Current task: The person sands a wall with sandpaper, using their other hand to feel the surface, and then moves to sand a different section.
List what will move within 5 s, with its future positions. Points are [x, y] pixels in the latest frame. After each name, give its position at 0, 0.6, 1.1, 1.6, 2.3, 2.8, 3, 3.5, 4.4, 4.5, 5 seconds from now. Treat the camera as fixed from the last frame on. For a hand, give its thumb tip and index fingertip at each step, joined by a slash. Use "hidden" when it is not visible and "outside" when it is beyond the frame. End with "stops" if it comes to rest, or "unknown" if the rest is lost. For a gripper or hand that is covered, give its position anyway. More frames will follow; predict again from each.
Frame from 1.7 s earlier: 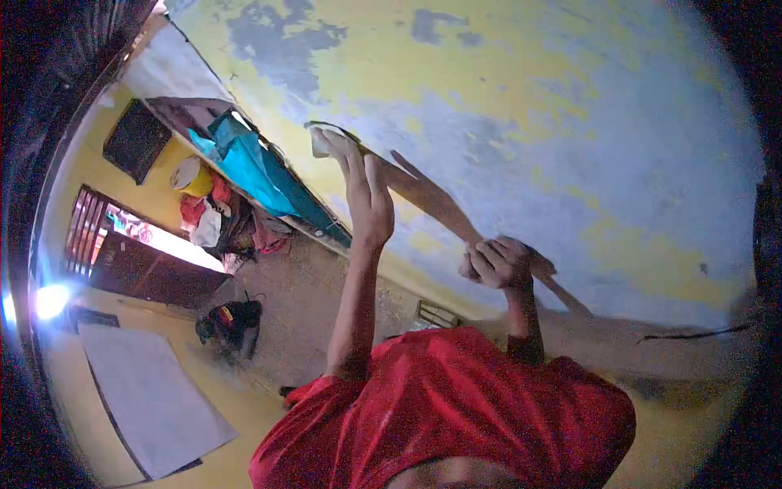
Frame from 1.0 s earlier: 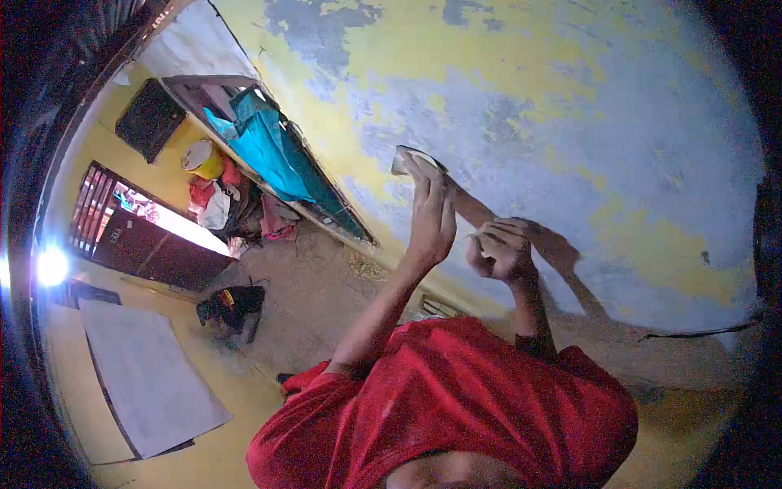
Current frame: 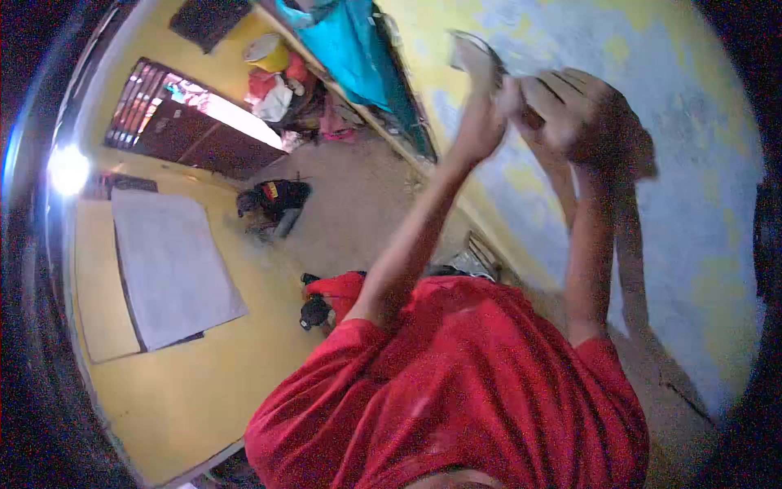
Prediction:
folded sandpaper sheet: [470, 53] [464, 23] outside outside outside outside [457, 0] outside outside outside outside
left hand: [511, 88]/[493, 53] [505, 57]/[480, 10] [497, 54]/[486, 8] outside [476, 18]/outside outside [513, 47]/outside outside [465, 14]/outside outside outside
right hand: [515, 88]/[535, 94] [528, 90]/[540, 97] [529, 92]/[548, 109] [539, 90]/[551, 103] [535, 98]/[544, 107] [538, 90]/[549, 105] [534, 98]/[549, 106] [538, 87]/[543, 101] [542, 98]/[554, 107] stops

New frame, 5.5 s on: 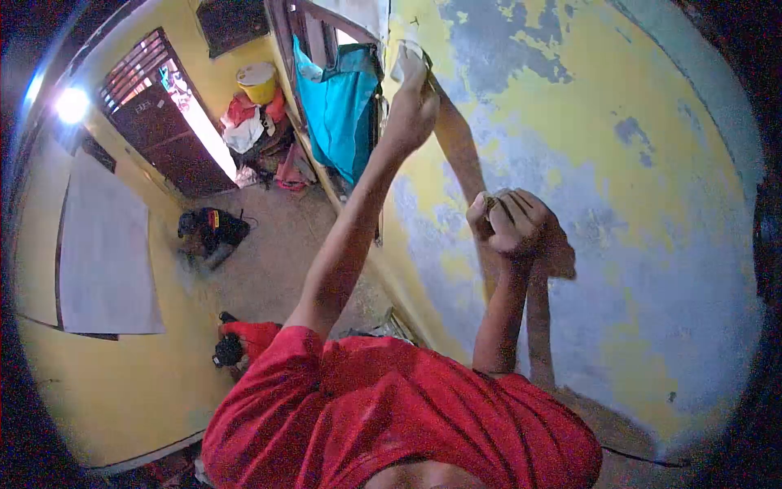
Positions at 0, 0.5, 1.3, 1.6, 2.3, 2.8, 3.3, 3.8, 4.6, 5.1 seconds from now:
folded sandpaper sheet: [409, 61] [418, 83] [397, 46] [403, 56] [405, 67] [438, 109] [438, 100] [417, 60] [440, 71] [437, 62]
left hand: [426, 87]/[421, 53] [436, 110]/[433, 92] [406, 57]/[405, 48] [423, 69]/[416, 57] [417, 72]/[418, 75] [454, 151]/[442, 109] [451, 139]/[452, 104] [446, 108]/[445, 77] [450, 122]/[459, 78] [454, 109]/[458, 74]
right hand: [489, 192]/[496, 211] [484, 191]/[491, 208] [483, 203]/[490, 210] [480, 201]/[487, 206] [482, 201]/[489, 204] [478, 199]/[486, 204] [482, 217]/[484, 210] [486, 216]/[489, 213] [482, 199]/[491, 214] [484, 203]/[494, 215]

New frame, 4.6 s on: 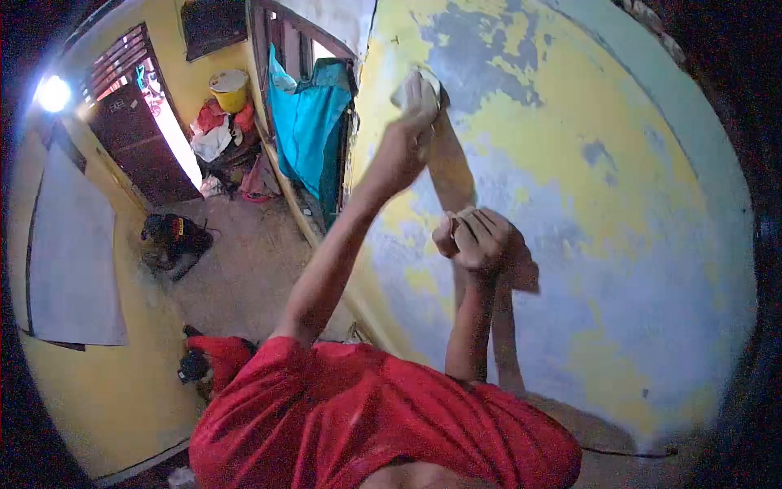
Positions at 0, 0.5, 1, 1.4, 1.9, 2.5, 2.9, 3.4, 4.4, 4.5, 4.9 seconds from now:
folded sandpaper sheet: [417, 90] [415, 82] [430, 122] [423, 102] [410, 65] [424, 113] [415, 95] [422, 76] [476, 116] [478, 160] [481, 163]
left hand: [422, 140]/[435, 98] [428, 128]/[434, 94] [438, 160]/[444, 132] [433, 133]/[439, 103] [428, 114]/[437, 84] [429, 154]/[439, 106] [427, 130]/[432, 103] [429, 134]/[439, 90] [472, 169]/[493, 130] [475, 197]/[496, 158] [480, 201]/[503, 166]
right hand: [452, 215]/[460, 229] [453, 218]/[463, 230] [449, 218]/[460, 228] [451, 216]/[460, 230] [452, 219]/[461, 234] [452, 218]/[458, 234] [453, 216]/[460, 228] [453, 223]/[460, 228] [497, 296]/[499, 303] [499, 292]/[502, 300] [498, 287]/[502, 294]

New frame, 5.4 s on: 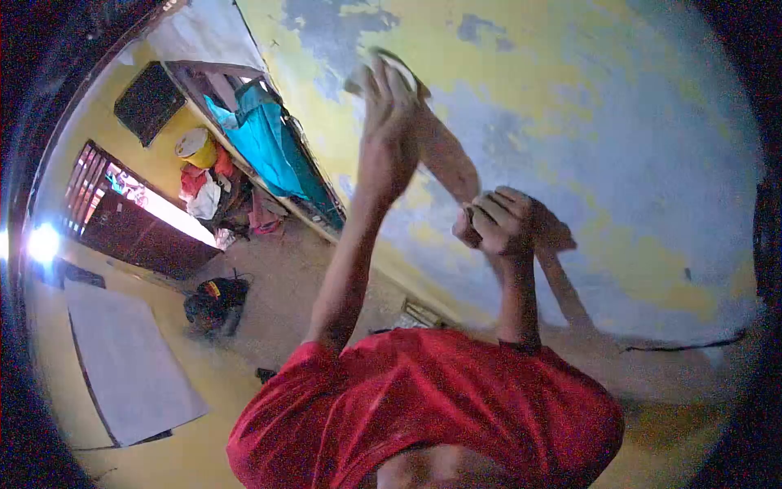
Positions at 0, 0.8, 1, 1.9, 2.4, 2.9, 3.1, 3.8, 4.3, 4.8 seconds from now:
folded sandpaper sheet: [380, 75] [385, 78] [366, 55] [366, 47] [353, 56] [411, 107] [402, 85] [426, 103] [404, 74] [369, 33]
left hand: [410, 118]/[402, 75] [408, 122]/[406, 77] [399, 107]/[398, 66] [400, 109]/[402, 54] [387, 102]/[383, 68] [428, 151]/[420, 108] [427, 144]/[436, 97] [439, 141]/[450, 101] [412, 122]/[420, 78] [417, 86]/[405, 51]
right hand: [470, 209]/[477, 214] [471, 214]/[479, 219] [471, 217]/[478, 218] [471, 215]/[481, 221] [478, 217]/[488, 225] [478, 216]/[482, 221] [477, 217]/[482, 224] [477, 214]/[483, 221] [473, 220]/[484, 226] [474, 225]/[480, 222]

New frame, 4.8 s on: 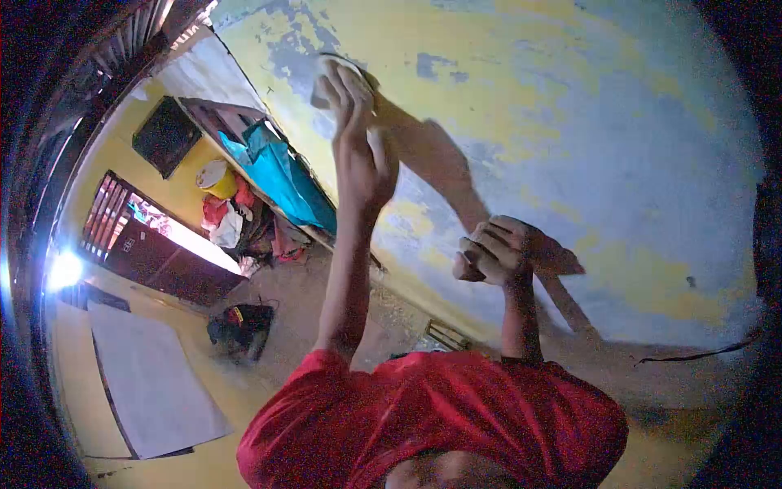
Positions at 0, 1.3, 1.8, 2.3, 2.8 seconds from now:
folded sandpaper sheet: [340, 82] [379, 127] [356, 105] [357, 91] [369, 95]
left hand: [388, 127]/[377, 93] [405, 177]/[403, 137] [387, 147]/[378, 105] [403, 151]/[396, 100] [414, 151]/[404, 95]

